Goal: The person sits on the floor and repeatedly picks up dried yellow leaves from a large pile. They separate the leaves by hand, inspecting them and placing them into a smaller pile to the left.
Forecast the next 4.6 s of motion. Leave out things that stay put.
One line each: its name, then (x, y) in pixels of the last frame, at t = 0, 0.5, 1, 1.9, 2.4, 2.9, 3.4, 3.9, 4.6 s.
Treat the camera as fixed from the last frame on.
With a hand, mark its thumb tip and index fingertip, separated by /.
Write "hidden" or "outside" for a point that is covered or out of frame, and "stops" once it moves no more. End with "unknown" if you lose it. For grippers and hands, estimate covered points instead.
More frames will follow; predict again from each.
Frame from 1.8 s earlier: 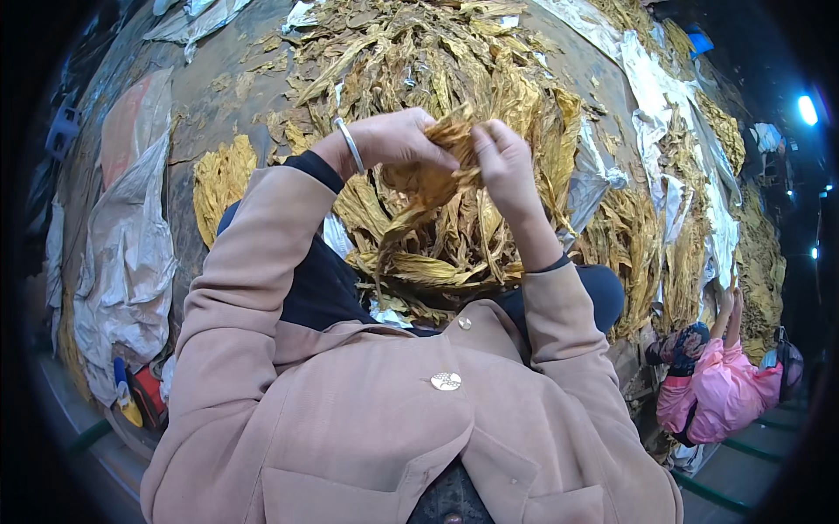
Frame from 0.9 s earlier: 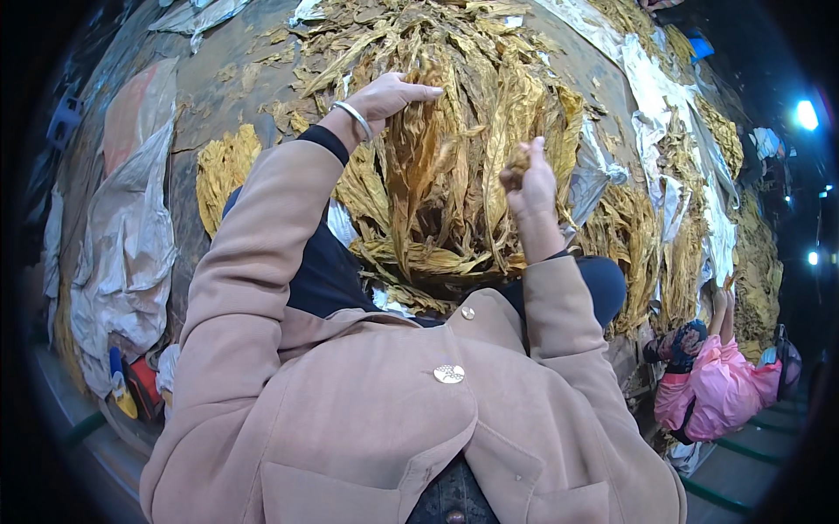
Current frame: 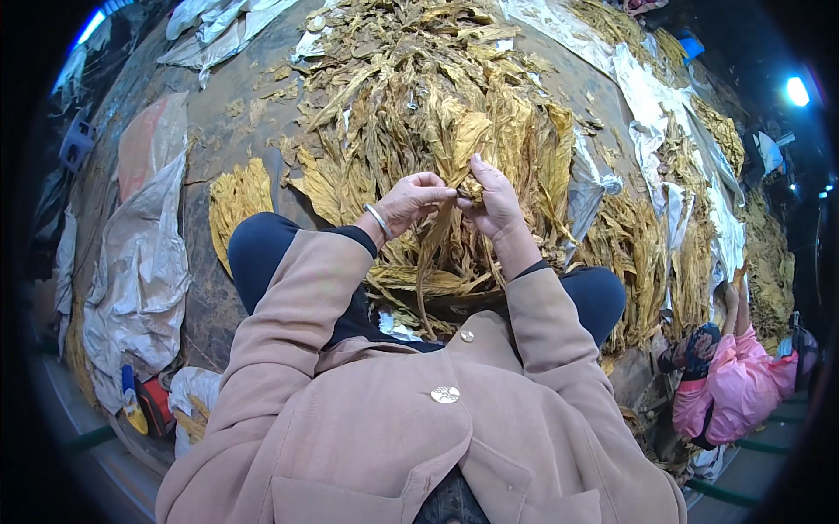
long dried yellow leaf: (450, 183) (439, 183) (430, 173) (455, 159) (384, 109) (152, 174) (219, 235) (239, 197) (239, 197)
left hand: (449, 190)/(445, 188) (453, 181)/(460, 179) (450, 157)/(453, 166) (361, 127)/(381, 129) (364, 105)/(377, 99) (171, 196)/(176, 191) (251, 266)/(258, 271) (238, 274)/(233, 279) (275, 100)/(284, 91)
right hand: (477, 155)/(470, 164) (471, 153)/(462, 158) (463, 131)/(463, 148) (474, 158)/(466, 164) (452, 125)/(450, 120) (453, 188)/(450, 186) (436, 205)/(435, 205) (522, 188)/(523, 185) (499, 189)/(502, 192)

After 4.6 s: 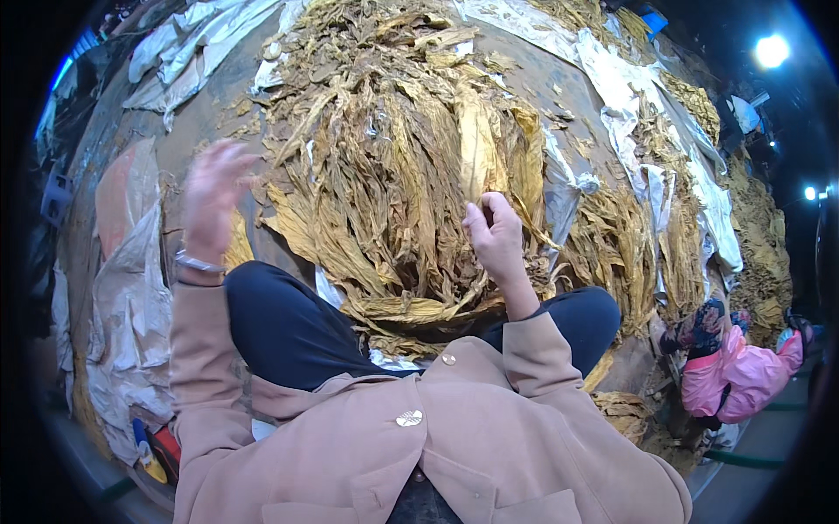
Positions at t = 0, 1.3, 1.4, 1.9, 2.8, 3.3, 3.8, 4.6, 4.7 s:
broad dried yellow leaf: (480, 164) (408, 212) (417, 213) (432, 221) (419, 234) (415, 240) (412, 237) (421, 242) (420, 241)
left hand: (228, 155)/(237, 142) (415, 115)/(422, 127) (434, 123)/(441, 131) (461, 171)/(461, 160) (452, 177)/(451, 181) (452, 189)/(447, 192) (427, 145)/(431, 168) (436, 184)/(429, 183) (435, 187)/(428, 184)
right hand: (470, 212)/(474, 215) (436, 149)/(435, 139) (437, 143)/(435, 138) (479, 114)/(473, 116) (537, 89)/(526, 109) (442, 148)/(444, 157) (494, 121)/(484, 125) (443, 166)/(444, 172) (441, 166)/(443, 172)

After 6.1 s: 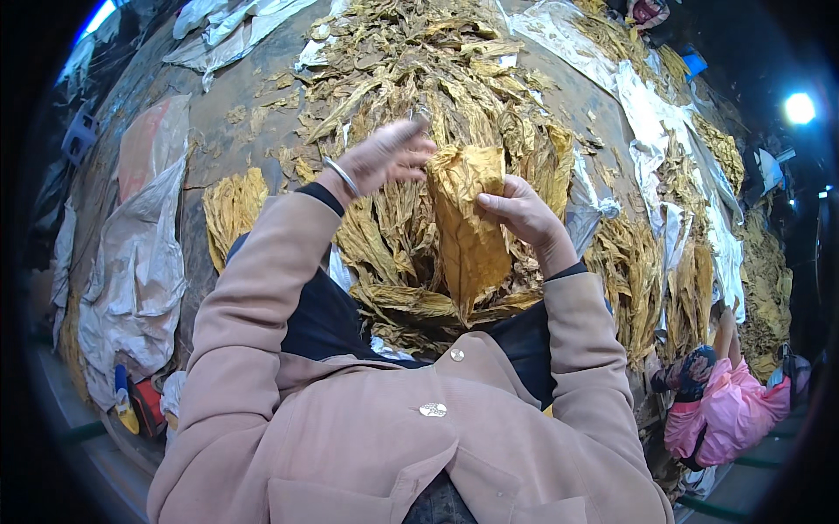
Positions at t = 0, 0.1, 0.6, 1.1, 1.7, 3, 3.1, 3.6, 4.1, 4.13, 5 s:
broad dried yellow leaf: (468, 223) (467, 224) (491, 195) (531, 189) (553, 184) (226, 246) (239, 245) (226, 254) (234, 247) stops
left hand: (421, 123)/(422, 127) (450, 157)/(448, 150) (435, 149)/(447, 159) (438, 172)/(442, 177) (514, 252)/(516, 249) (223, 268)/(230, 268) (229, 275)/(235, 274) (192, 240)/(198, 239) (237, 275)/(244, 282) (236, 275)/(243, 283) (283, 316)/(257, 320)
right hand: (480, 199)/(469, 192) (478, 197)/(467, 187) (519, 163)/(510, 141) (575, 143)/(568, 125) (588, 135)/(577, 122) (509, 162)/(498, 158) (509, 165)/(498, 161) (498, 167)/(488, 164) (501, 173)/(492, 170) (501, 174)/(492, 171) (503, 185)/(494, 181)

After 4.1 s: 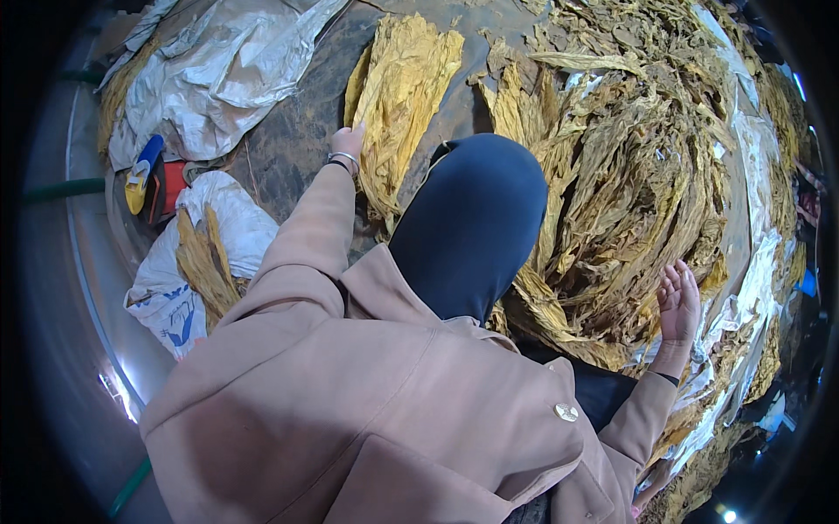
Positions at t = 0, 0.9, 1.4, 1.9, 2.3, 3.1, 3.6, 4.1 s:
narrow dried golden leaf: hidden hidden hidden hidden hidden (661, 263) (678, 280) (731, 296)
left hand: (364, 121)/(364, 132) (381, 191)/(350, 175) (395, 198)/(353, 176) (415, 184)/(392, 164) (410, 167)/(387, 147) outside (706, 137)/(697, 133) (696, 184)/(688, 181)
right hand: (687, 275)/(680, 261) (679, 283)/(673, 270) (677, 286)/(671, 272) (670, 297)/(666, 287) (626, 281)/(629, 288) (621, 273)/(645, 283) (659, 282)/(662, 290) (720, 305)/(721, 307)

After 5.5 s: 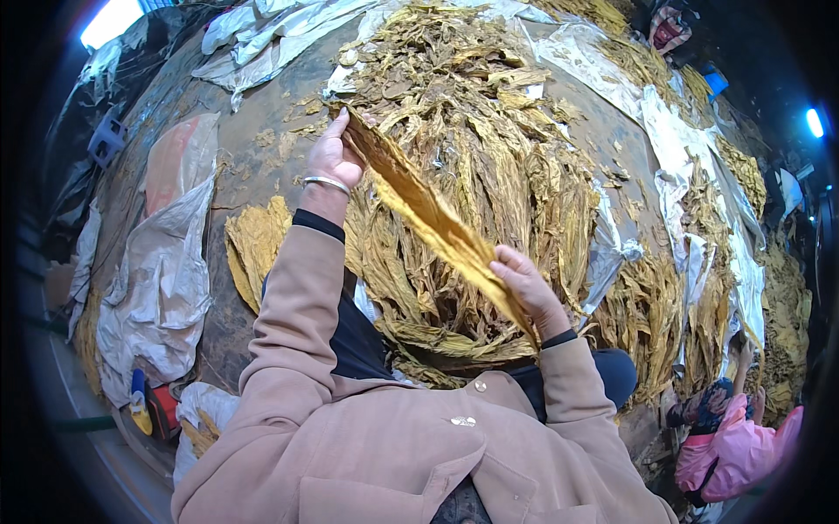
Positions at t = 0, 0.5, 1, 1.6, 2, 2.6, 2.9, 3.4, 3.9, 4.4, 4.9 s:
narrow dried golden leaf: (435, 219) (427, 238) (445, 259) (447, 267) (442, 252) (439, 259) (445, 267) (458, 287) (459, 284) (464, 279) (445, 287)
crinkled dried golden leaf: hidden hidden hidden (578, 230) (578, 230) (576, 222) (542, 197) (514, 251) (533, 246) (526, 233) (546, 235)
left hand: (343, 111)/(351, 110) (422, 130)/(437, 143) (478, 187)/(478, 203) (458, 179)/(462, 186) (444, 161)/(452, 168) (435, 162)/(446, 168) (457, 173)/(454, 179) (497, 212)/(491, 206) (496, 224)/(496, 213) (486, 240)/(494, 221) (472, 241)/(483, 233)
right hand: (489, 267)/(482, 264) (470, 166)/(470, 170) (456, 142)/(463, 148) (617, 166)/(609, 175) (549, 255)/(574, 251) (544, 236)/(546, 234) (539, 224)/(539, 223) (494, 230)/(507, 206) (532, 215)/(520, 204) (495, 231)/(502, 219) (597, 204)/(606, 198)

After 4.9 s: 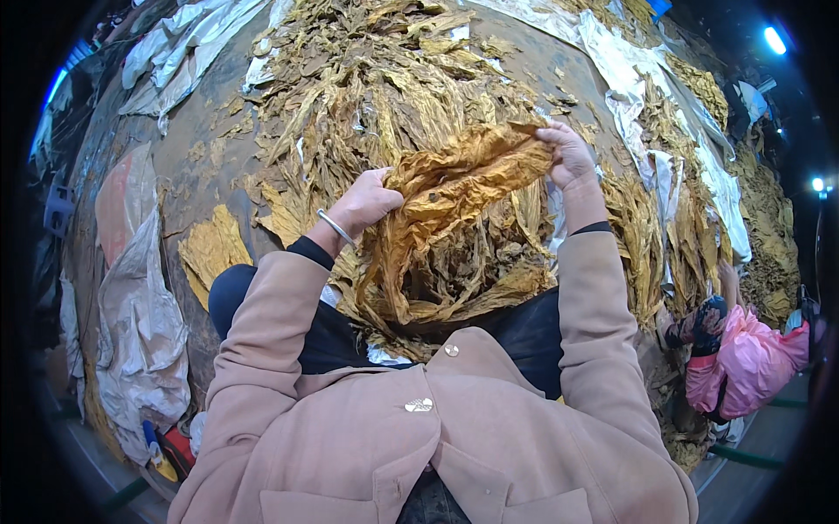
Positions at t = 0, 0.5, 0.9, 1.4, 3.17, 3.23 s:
narrow dried golden leaf: (388, 255) (404, 260) (403, 265) hidden (324, 192) (332, 190)
crinkled dried golden leaf: (459, 177) (482, 169) (507, 176) (525, 196) (259, 137) (263, 139)
left hand: (402, 200)/(414, 188) (396, 192)/(405, 180) (413, 212)/(424, 199) (437, 250)/(438, 243) (185, 82)/(189, 89) (188, 87)/(192, 94)
right hand: (537, 131)/(546, 123) (585, 110)/(587, 102) (587, 114)/(584, 109) (578, 101)/(572, 96) (370, 197)/(360, 189) (378, 197)/(369, 186)

